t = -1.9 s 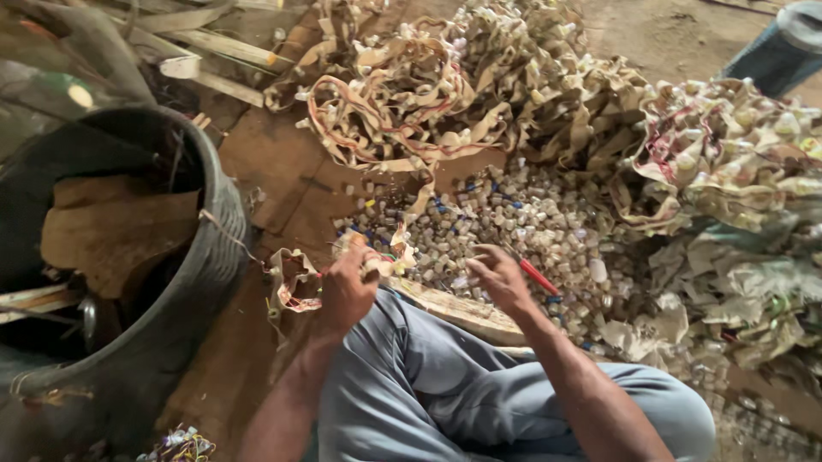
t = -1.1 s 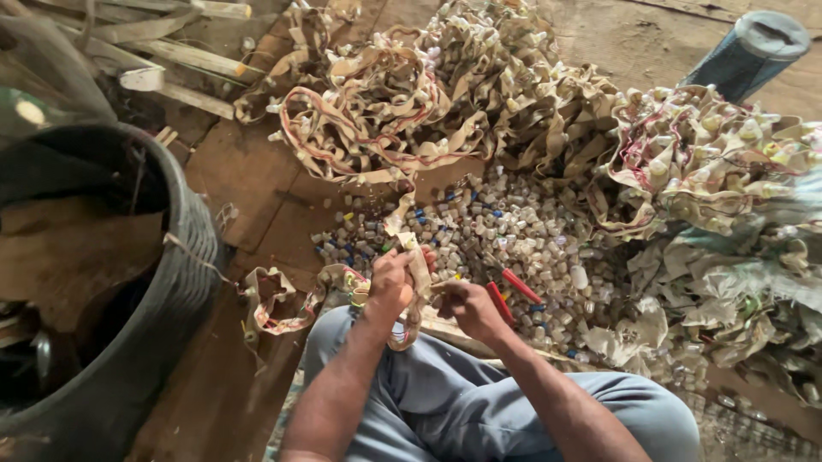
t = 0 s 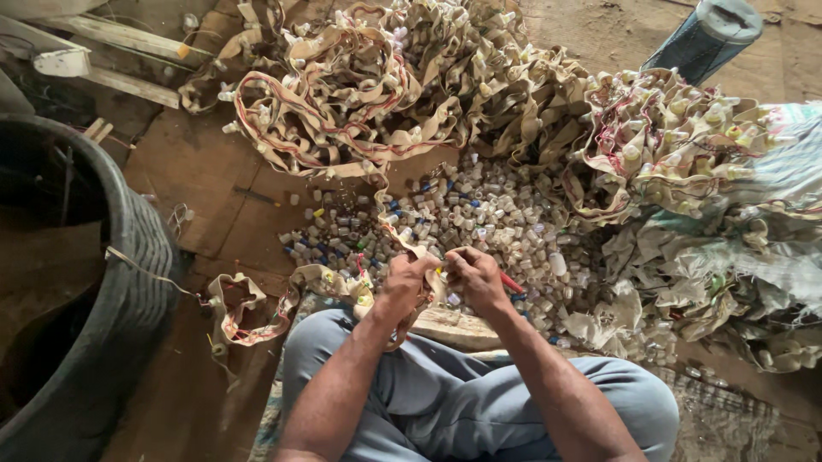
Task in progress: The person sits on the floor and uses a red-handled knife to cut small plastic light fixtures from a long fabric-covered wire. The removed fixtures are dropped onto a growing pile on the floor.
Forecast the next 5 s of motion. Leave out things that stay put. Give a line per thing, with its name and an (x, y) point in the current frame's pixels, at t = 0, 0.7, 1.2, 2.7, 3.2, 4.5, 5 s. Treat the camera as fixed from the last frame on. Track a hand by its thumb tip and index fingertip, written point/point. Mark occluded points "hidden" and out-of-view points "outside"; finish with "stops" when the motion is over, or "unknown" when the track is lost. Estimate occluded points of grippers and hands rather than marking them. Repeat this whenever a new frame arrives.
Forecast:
red-handled pliers: (507, 280) (465, 259) (443, 277) (430, 272) (432, 269) (436, 266) (453, 266)
long fabric-covered wire with light fixtures: (426, 263) (404, 254) (393, 248) (392, 242) stops
left hand: (426, 277)/(440, 265) (417, 252)/(416, 258) (405, 242)/(389, 245) (408, 247)/(410, 245) (411, 238)/(413, 243) (409, 238)/(410, 239) (419, 244)/(421, 247)
right hand: (452, 252)/(445, 256) (468, 277)/(469, 283) (448, 303)/(462, 315) (435, 296)/(434, 299) (433, 292)/(436, 300) (433, 285)/(442, 303) (452, 281)/(457, 288)

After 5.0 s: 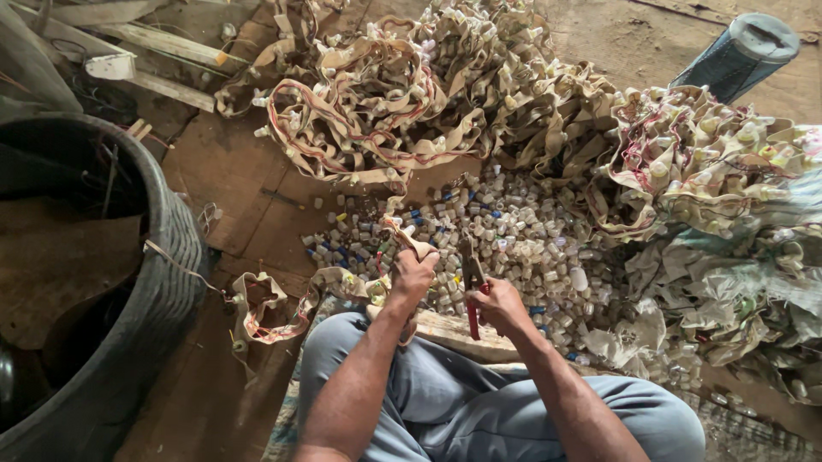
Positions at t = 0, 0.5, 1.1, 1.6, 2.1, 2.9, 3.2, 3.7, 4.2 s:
red-handled pliers: (471, 276) (482, 308) (482, 308) (482, 308) (482, 308) (472, 299) (474, 269) (457, 289) (454, 276)
long fabric-covered wire with light fixtures: (416, 249) (456, 279) (453, 263) (453, 263) (441, 259) (411, 252) (405, 249) (393, 246) (395, 244)
left hand: (437, 252)/(439, 256) (475, 318)/(471, 308) (456, 263)/(463, 277) (455, 259)/(457, 279) (448, 270)/(456, 272) (437, 251)/(434, 256) (431, 248)/(429, 253) (414, 240)/(408, 244) (420, 245)/(418, 250)
right hand: (468, 292)/(472, 298) (470, 268)/(462, 264) (468, 277)/(467, 267) (470, 272)/(474, 255) (485, 264)/(480, 265) (483, 315)/(493, 324) (470, 301)/(475, 297) (468, 321)/(469, 315) (461, 302)/(471, 294)

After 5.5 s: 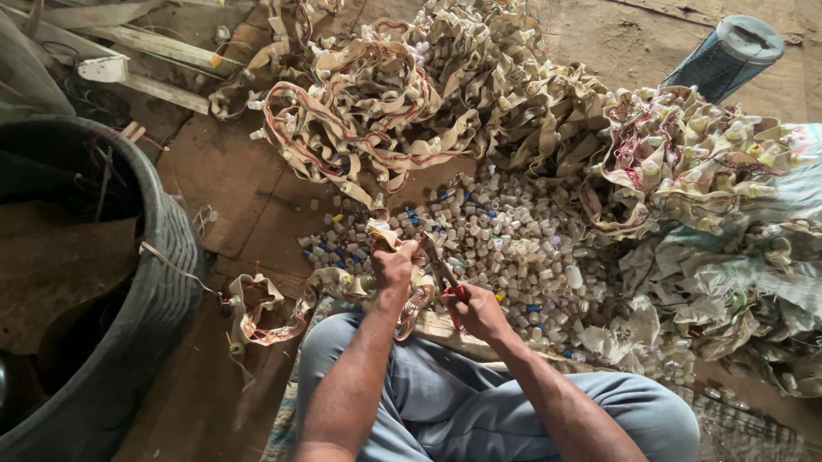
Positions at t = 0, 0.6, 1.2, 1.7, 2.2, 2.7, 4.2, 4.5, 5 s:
red-handled pliers: (444, 273) (444, 274) (469, 263) (470, 299) (470, 299) (470, 299) (464, 299) (462, 284) (459, 280)
long fabric-covered wire with light fixtures: (390, 243) (391, 242) (396, 243) (434, 247) (448, 261) (430, 254) (411, 248) (405, 243) (397, 238)
left hand: (415, 245)/(414, 249) (416, 244)/(414, 245) (398, 229)/(418, 238) (452, 259)/(449, 275) (451, 261)/(461, 270) (446, 252)/(447, 265) (431, 250)/(420, 245) (428, 246)/(416, 242) (420, 238)/(405, 230)
right hand: (447, 297)/(442, 299) (442, 293)/(448, 311) (464, 277)/(465, 286) (467, 277)/(483, 262) (468, 267)/(464, 259) (476, 275)/(467, 265) (471, 309)/(486, 315) (464, 294)/(471, 309) (464, 307)/(463, 306)

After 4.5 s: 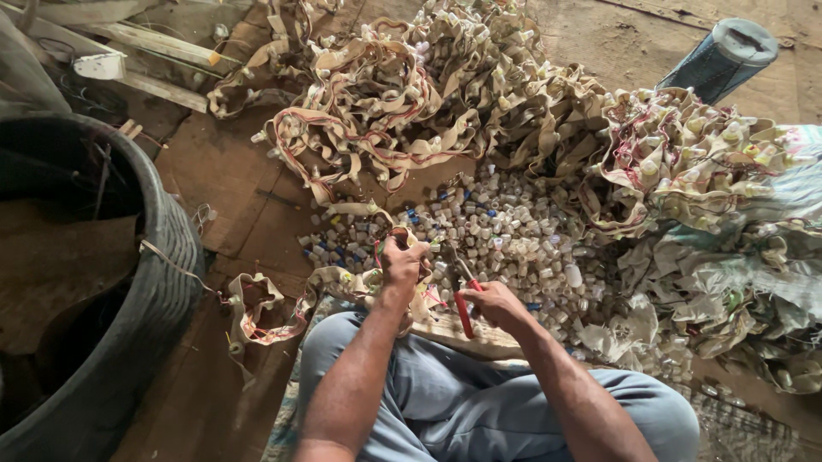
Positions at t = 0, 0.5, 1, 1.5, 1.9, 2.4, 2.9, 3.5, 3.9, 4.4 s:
red-handled pliers: (461, 281) (457, 279) (443, 291) (442, 300) (450, 293) (461, 292) (482, 281) (480, 296) (479, 311) (479, 311)
long fabric-covered wire with light fixtures: (405, 240) (397, 235) (401, 243) (401, 246) (404, 244) (409, 241) (432, 248) (440, 254) stops
left hand: (427, 243)/(415, 240) (419, 236)/(404, 227) (413, 259)/(421, 241) (412, 249)/(408, 250) (415, 247)/(413, 245) (425, 248)/(418, 239) (438, 272)/(444, 256) (446, 254)/(452, 252) (445, 257)/(453, 255) (447, 258)/(448, 248)
right hand: (463, 292)/(470, 306) (463, 304)/(463, 303) (452, 316)/(456, 317) (452, 326)/(457, 322) (451, 319)/(459, 317) (452, 304)/(451, 314) (474, 288)/(479, 293) (448, 293)/(444, 283) (452, 282)/(448, 268) (463, 268)/(455, 266)

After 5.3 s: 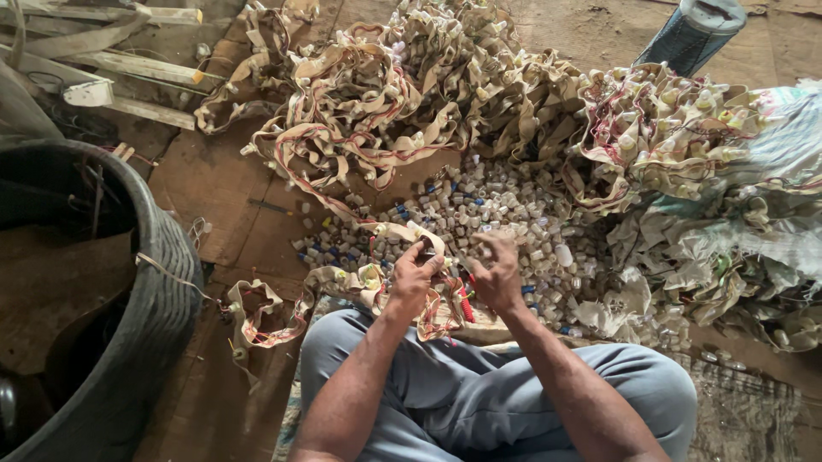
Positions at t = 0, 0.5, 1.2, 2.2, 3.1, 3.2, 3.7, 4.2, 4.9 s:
red-handled pliers: (464, 300) (464, 300) (460, 286) (461, 260) (437, 281) (437, 281) (440, 275) (454, 270) (471, 304)
long fabric-covered wire with light fixtures: (433, 245) (433, 247) (408, 243) (380, 235) (388, 231) (388, 231) (390, 230) (388, 230) (451, 252)
left hand: (440, 255)/(437, 243) (446, 260)/(437, 250) (435, 253)/(429, 250) (403, 236)/(392, 231) (411, 238)/(401, 232) (412, 240)/(403, 235) (415, 237)/(406, 231) (407, 237)/(403, 230) (451, 291)/(458, 278)
right hand: (472, 256)/(476, 240) (465, 265)/(459, 256) (467, 290)/(477, 270) (465, 293)/(464, 285) (451, 313)/(443, 296) (451, 313)/(443, 295) (437, 302)/(452, 311) (452, 288)/(459, 300) (469, 256)/(466, 253)

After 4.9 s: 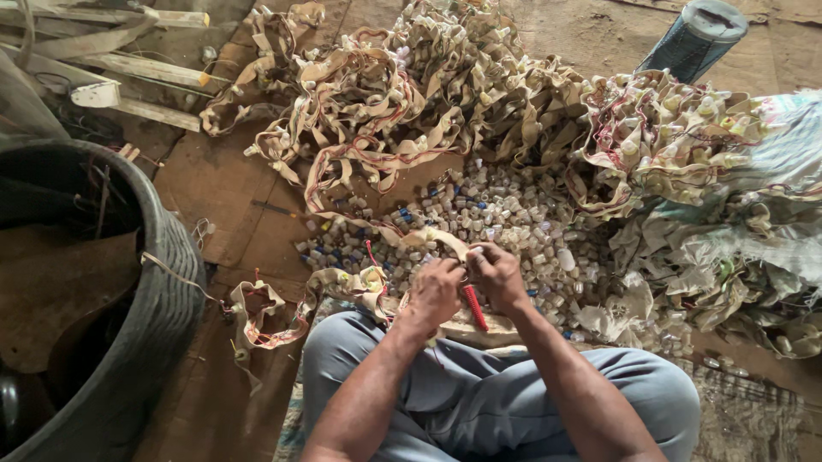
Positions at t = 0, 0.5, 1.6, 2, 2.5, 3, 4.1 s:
red-handled pliers: (471, 299) (471, 299) (471, 299) (471, 299) (471, 299) (471, 299) (452, 266)
long fabric-covered wire with light fixtures: (452, 249) (441, 251) (437, 249) (428, 247) (435, 252) (424, 250) (393, 244)
left hand: (452, 288)/(460, 274) (453, 257)/(453, 258) (452, 260)/(453, 262) (445, 252)/(445, 257) (449, 268)/(445, 269) (444, 255)/(443, 261) (417, 239)/(412, 241)
right hand: (471, 253)/(467, 251) (465, 259)/(459, 259) (464, 257)/(458, 261) (492, 251)/(486, 245) (465, 259)/(461, 267) (478, 252)/(471, 258) (465, 300)/(455, 289)

